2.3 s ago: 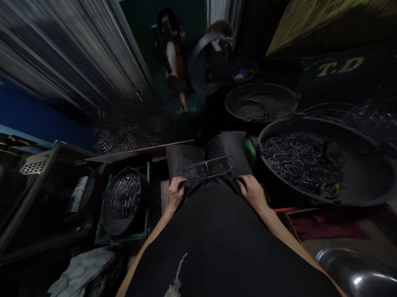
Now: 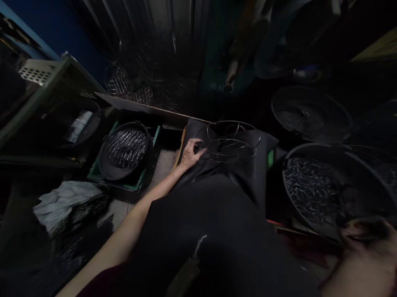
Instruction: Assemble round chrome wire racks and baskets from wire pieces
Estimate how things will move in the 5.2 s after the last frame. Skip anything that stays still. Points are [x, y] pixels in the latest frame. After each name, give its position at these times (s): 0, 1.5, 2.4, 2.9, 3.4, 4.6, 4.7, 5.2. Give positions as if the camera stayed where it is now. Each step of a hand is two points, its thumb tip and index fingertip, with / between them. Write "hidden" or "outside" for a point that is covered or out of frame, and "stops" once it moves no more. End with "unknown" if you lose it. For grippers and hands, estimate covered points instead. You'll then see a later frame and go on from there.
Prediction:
left hand: [205, 149]/[201, 142] [244, 149]/[246, 146] [230, 148]/[232, 146] [230, 149]/[233, 147] [227, 146]/[232, 144] [233, 150]/[234, 146] [234, 149]/[234, 146] [234, 151]/[238, 150]

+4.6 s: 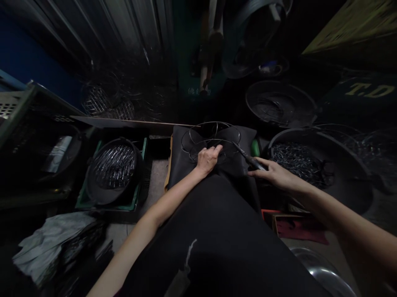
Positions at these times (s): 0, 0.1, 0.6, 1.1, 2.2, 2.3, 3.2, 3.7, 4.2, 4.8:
round chrome wire rack: [212, 144] [211, 144] [214, 143] [213, 140] [214, 143] [214, 145] [214, 140] [214, 140] [211, 136] [212, 136]
pliers with black and yellow handles: [250, 159] [250, 160] [251, 160] [257, 159] [250, 163] [252, 165] [253, 159] [249, 159] [248, 154] [243, 152]
left hand: [218, 151]/[219, 147] [219, 151]/[219, 147] [220, 152]/[223, 150] [219, 150]/[224, 149] [221, 154]/[226, 154] [220, 155]/[225, 153] [218, 153]/[224, 151] [225, 158]/[225, 146] [222, 157]/[224, 141] [222, 154]/[224, 137]
right hand: [245, 172]/[244, 167] [246, 171]/[248, 166] [248, 171]/[244, 164] [260, 172]/[253, 156] [257, 177]/[248, 169] [256, 178]/[248, 168] [257, 173]/[251, 161] [250, 168]/[252, 163] [247, 154]/[249, 156] [239, 151]/[243, 153]

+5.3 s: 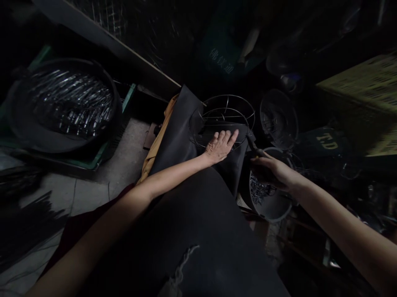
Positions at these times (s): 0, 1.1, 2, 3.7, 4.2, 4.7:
round chrome wire rack: [223, 122] [224, 122] [226, 122] [233, 117] [220, 129] [227, 126]
pliers with black and yellow handles: hidden [261, 159] [258, 167] [287, 174] [280, 172] [273, 170]
left hand: [225, 147]/[236, 130] [226, 148]/[239, 140] [231, 146]/[238, 144] [242, 146]/[263, 123] [222, 149]/[242, 128] [222, 150]/[241, 127]

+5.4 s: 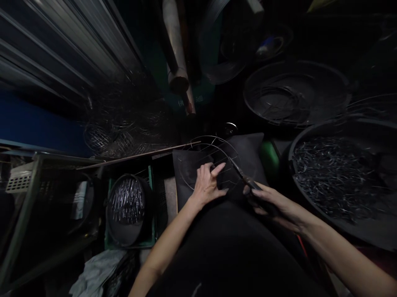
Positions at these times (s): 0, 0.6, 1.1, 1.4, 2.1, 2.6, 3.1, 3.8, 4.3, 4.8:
round chrome wire rack: [210, 163] [210, 152] [209, 163] [207, 163] [211, 168] [214, 175] [216, 172] [217, 173] [214, 170] [210, 165]
pliers with black and yellow handles: [249, 184] [257, 180] [240, 176] [239, 177] [242, 188] [245, 186] [244, 185] [245, 187] [241, 177] [239, 171]
left hand: [227, 189]/[223, 164] [227, 174]/[231, 163] [221, 186]/[222, 175] [201, 183]/[196, 177] [204, 188]/[200, 177] [211, 188]/[210, 180] [216, 189]/[217, 185] [218, 188]/[222, 186] [209, 175]/[214, 178] [208, 172]/[212, 170]
right hand: [250, 191]/[244, 189] [252, 188]/[249, 185] [236, 184]/[240, 179] [236, 185]/[241, 181] [236, 198]/[246, 197] [247, 198]/[254, 190] [247, 197]/[251, 179] [248, 201]/[248, 185] [249, 187]/[246, 172] [251, 183]/[244, 162]

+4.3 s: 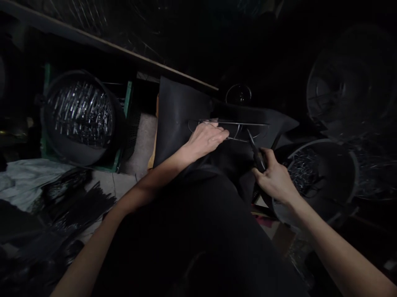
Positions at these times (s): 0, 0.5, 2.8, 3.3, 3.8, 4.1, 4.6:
round chrome wire rack: [228, 131] [228, 123] [226, 125] [225, 122] [234, 97] [233, 113] [218, 117]
pliers with black and yellow handles: [257, 153] [260, 146] [256, 147] [256, 149] [307, 190] [312, 202] hidden
left hand: [221, 134]/[220, 140] [221, 130]/[223, 130] [228, 130]/[232, 134] [229, 128]/[231, 129] [224, 99]/[222, 104] [223, 108]/[218, 113] [216, 155]/[212, 140]
right hand: [253, 165]/[256, 149] [259, 162]/[264, 138] [252, 165]/[263, 143] [246, 166]/[256, 148] [292, 187]/[305, 176] [278, 165]/[279, 153] [221, 122]/[216, 121]

